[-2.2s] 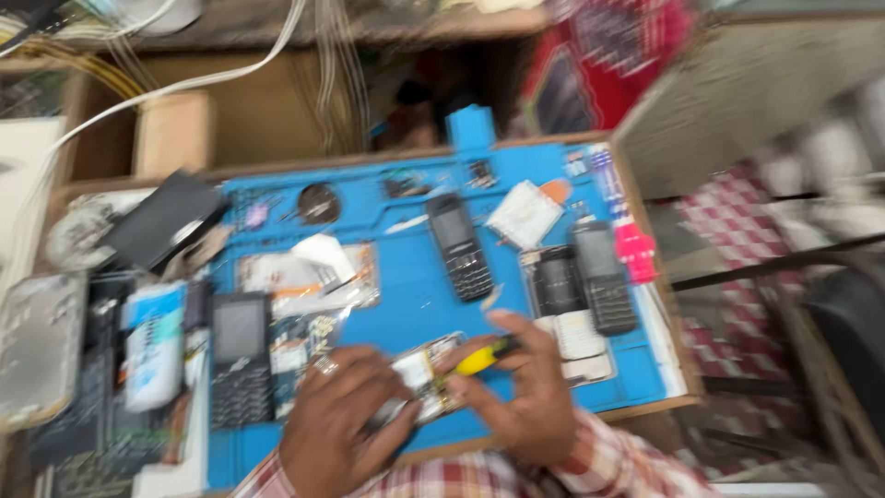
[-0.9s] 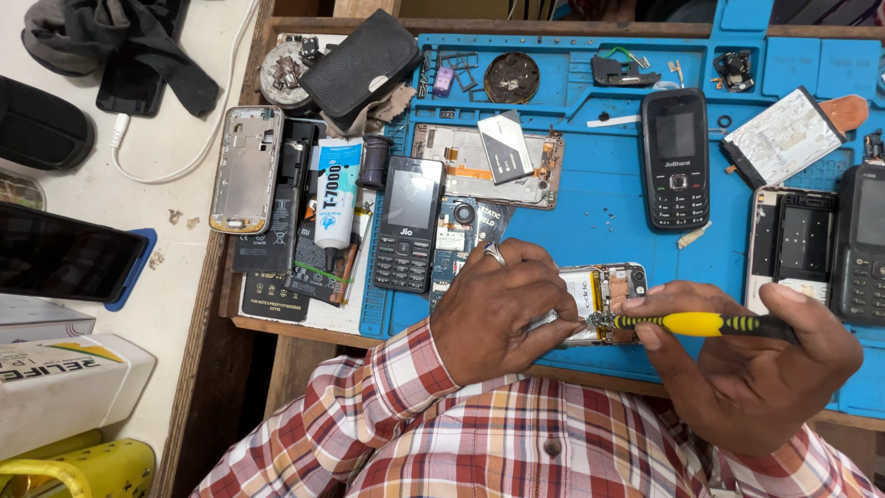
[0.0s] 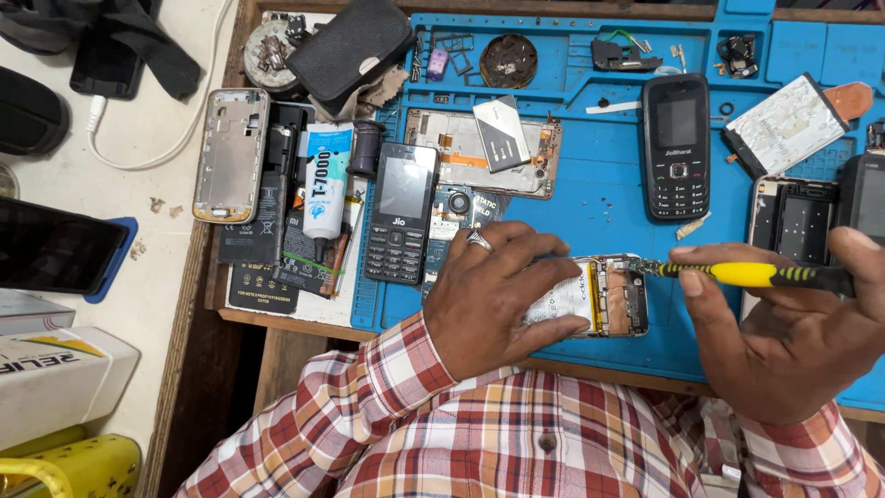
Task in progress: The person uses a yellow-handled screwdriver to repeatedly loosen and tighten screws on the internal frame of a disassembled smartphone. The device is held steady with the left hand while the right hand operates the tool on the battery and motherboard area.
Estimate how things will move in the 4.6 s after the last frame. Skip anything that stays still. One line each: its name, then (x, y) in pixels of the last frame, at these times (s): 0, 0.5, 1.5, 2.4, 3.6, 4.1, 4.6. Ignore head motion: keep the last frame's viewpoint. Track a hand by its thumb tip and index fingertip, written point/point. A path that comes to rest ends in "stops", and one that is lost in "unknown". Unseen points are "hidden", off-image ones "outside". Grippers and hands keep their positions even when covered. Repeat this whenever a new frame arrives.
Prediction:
yellow and black screwdriver: (740, 274) (696, 284) (692, 288) (728, 265) (705, 272) (694, 271) (690, 269)
left hand: (578, 330)/(571, 275) (580, 334)/(572, 271) (578, 336)/(568, 274) (572, 325)/(567, 300) (575, 327)/(575, 270) stops
right hand: (697, 278)/(816, 236) (660, 278)/(750, 251) (655, 285)/(749, 252) (688, 274)/(805, 200) (670, 272)/(772, 241) (664, 272)/(753, 245) (658, 268)/(744, 239)

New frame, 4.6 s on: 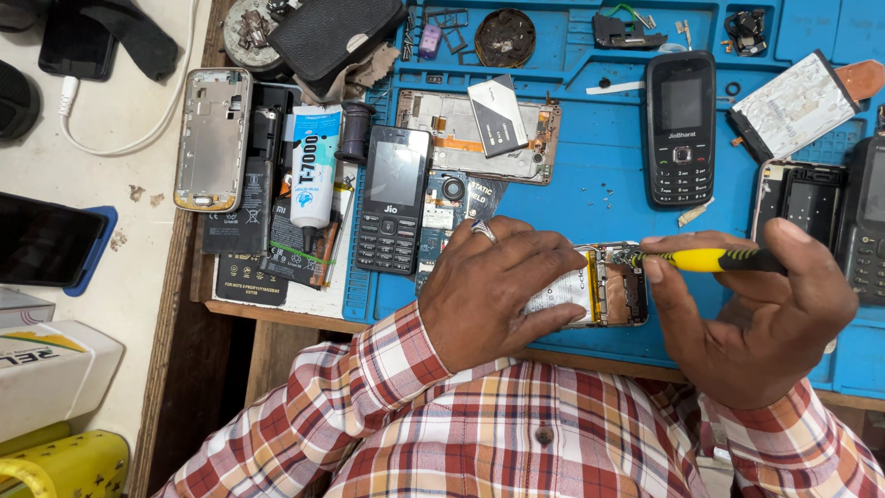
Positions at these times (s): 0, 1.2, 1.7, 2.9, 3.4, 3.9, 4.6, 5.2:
yellow and black screwdriver: (697, 260) (680, 251) (667, 246) stops
right hand: (663, 259)/(756, 230) (638, 262)/(765, 206) (627, 261)/(729, 199) (624, 260)/(715, 205) (609, 276)/(691, 216) (616, 270)/(724, 220) (622, 268)/(710, 205) (618, 263)/(716, 215)

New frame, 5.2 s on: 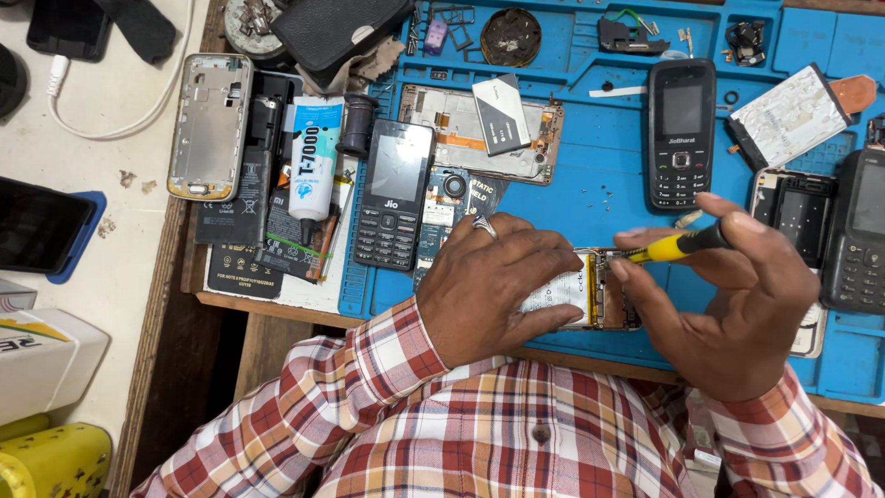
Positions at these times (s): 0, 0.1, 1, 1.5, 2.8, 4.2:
yellow and black screwdriver: (666, 249) (663, 253) (666, 255) (666, 250) (787, 210) (694, 235)
opened smartphone with exposed battery: (566, 289) (564, 290) (564, 289) (567, 289) (570, 287) (590, 275)
left hand: (572, 320)/(572, 267) (572, 320)/(571, 267) (574, 319)/(572, 266) (572, 319)/(572, 266) (576, 349)/(595, 261) (611, 335)/(582, 216)
right hand: (620, 263)/(724, 217) (617, 276)/(720, 233) (625, 270)/(728, 226) (620, 267)/(720, 206) (731, 230)/outside (679, 282)/(675, 241)

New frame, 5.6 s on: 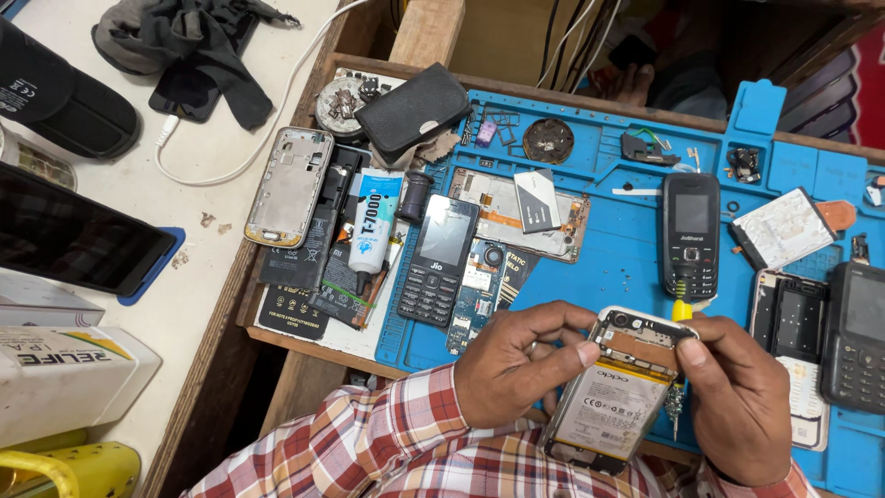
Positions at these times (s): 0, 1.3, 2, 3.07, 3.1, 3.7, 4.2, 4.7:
yellow and black screwdriver: (682, 315) (682, 315) (741, 265) (698, 282) (698, 283) (729, 295) (765, 294) (752, 308)
opened smartphone with exposed battery: (615, 390) (619, 382) (612, 385) (609, 377) (609, 376) (618, 372) stops
left hand: (587, 349)/(606, 335) (593, 392)/(597, 310) (584, 398)/(580, 375) (590, 367)/(595, 336) (590, 366)/(595, 339) (583, 364)/(581, 351) (588, 365)/(583, 358) (591, 368)/(594, 356)
right hand: (690, 343)/(674, 334) (670, 332)/(692, 329) (700, 287)/(702, 261) (690, 301)/(706, 258) (686, 303)/(702, 259) (711, 311)/(752, 278) (748, 311)/(791, 280) (730, 327)/(825, 266)

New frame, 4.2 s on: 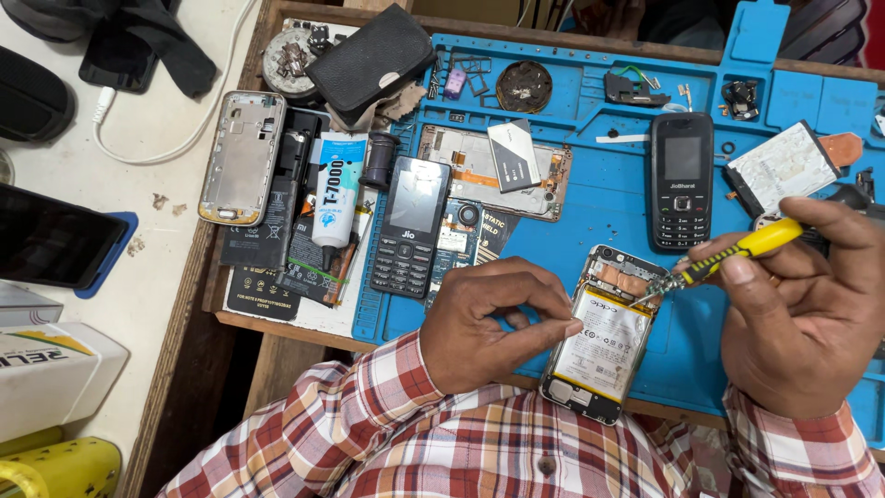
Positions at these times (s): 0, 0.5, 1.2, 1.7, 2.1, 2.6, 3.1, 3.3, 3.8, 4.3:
yellow and black screwdriver: (758, 242) (743, 258) (716, 281) (717, 280) (719, 276) (730, 288) (724, 284) (723, 290) (721, 308) (703, 327)
left hand: (570, 329)/(565, 321) (573, 332)/(576, 318) (573, 339)/(565, 332) (575, 341)/(573, 329) (577, 337)/(583, 314) (581, 337)/(582, 321) (587, 344)/(586, 326) (582, 341)/(580, 328) (581, 343)/(577, 333) (577, 340)/(573, 330)
right hand: (739, 261)/(786, 225) (720, 279)/(823, 207) (688, 302)/(796, 240) (688, 303)/(792, 244) (688, 295)/(796, 243) (697, 307)/(851, 257) (692, 297)/(804, 251) (688, 299)/(751, 268) (686, 315)/(782, 257) (667, 337)/(704, 311)

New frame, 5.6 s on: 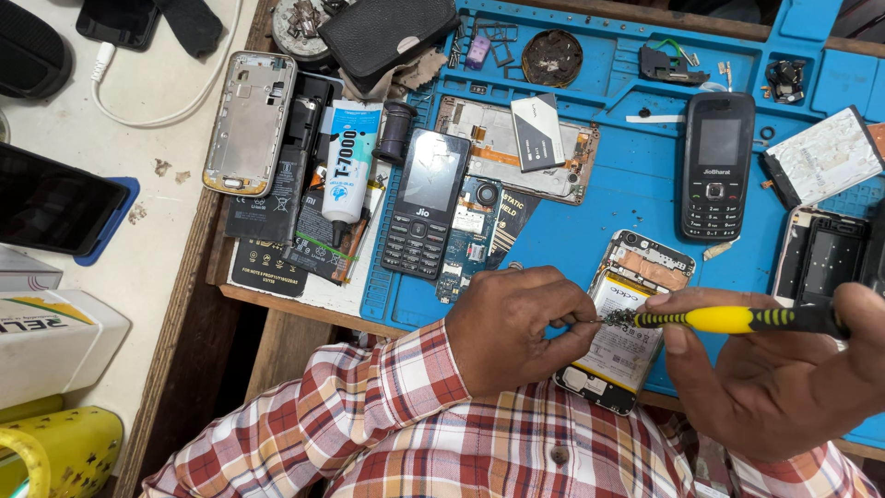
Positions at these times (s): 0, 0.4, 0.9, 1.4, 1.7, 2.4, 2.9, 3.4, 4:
yellow and black screwdriver: (719, 320) (715, 320) (787, 227) (848, 202) outside outside (868, 285) (853, 289) (833, 294)
opened smartphone with exposed battery: (624, 324) (624, 324) (623, 320) (636, 322) (663, 310) (608, 303) stops
left hand: (593, 332)/(586, 320) (595, 333)/(587, 321) (598, 338)/(593, 295) (624, 367)/(626, 281) (656, 394)/(695, 249) (533, 333)/(645, 273) (597, 350)/(625, 284) (599, 347)/(624, 309) (595, 346)/(618, 311)
right hand: (687, 332)/(820, 286) (681, 337)/(805, 286) (750, 249)/(863, 215) (787, 225)/outside (846, 234)/outside (856, 284)/outside (812, 296)/outside (804, 294)/outside (784, 295)/outside

